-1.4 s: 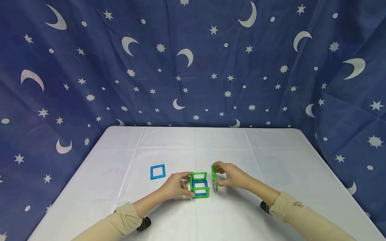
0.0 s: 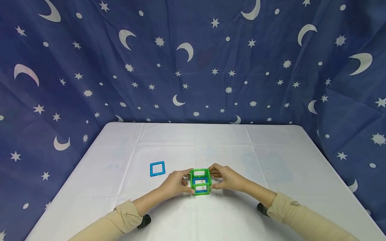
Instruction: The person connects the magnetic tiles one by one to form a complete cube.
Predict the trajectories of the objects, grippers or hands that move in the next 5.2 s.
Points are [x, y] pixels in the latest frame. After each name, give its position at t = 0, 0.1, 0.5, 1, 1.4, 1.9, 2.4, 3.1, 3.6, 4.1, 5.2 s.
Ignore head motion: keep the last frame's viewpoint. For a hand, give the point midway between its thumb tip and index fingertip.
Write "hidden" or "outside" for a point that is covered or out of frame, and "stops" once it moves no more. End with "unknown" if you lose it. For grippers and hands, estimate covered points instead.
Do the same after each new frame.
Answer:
left hand: [194, 180] [194, 180] [194, 181] [194, 180] [194, 179] [192, 182] [192, 183] [193, 185] [194, 185] [195, 187] [170, 172]

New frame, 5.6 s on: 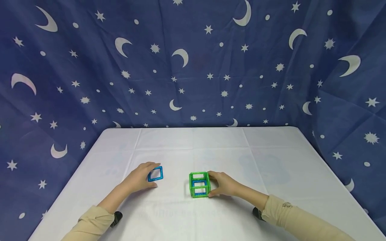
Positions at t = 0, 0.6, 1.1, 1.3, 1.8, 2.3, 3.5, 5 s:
blue square magnetic tile: [155, 174] [155, 174] [159, 173] [161, 170] [169, 170] [180, 170] [199, 178] [200, 178]
left hand: [158, 174] [156, 175] [159, 173] [163, 171] [172, 170] [183, 170] [201, 178] [192, 178]

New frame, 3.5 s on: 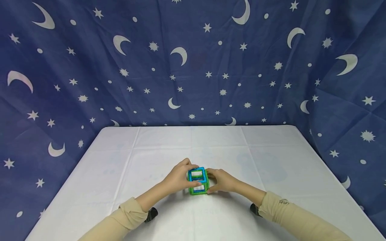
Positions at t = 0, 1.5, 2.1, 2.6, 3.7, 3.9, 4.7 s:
left hand: [199, 176] [190, 176] [191, 177] [186, 168] [192, 174] stops
right hand: [203, 182] [203, 177] [203, 176] [207, 176] [204, 172] stops

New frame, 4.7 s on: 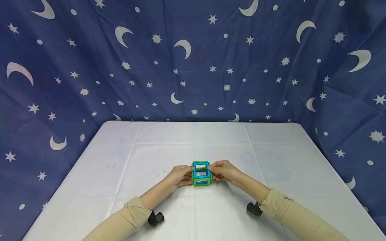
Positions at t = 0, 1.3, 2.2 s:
right hand: [207, 170] [206, 170] [214, 175]

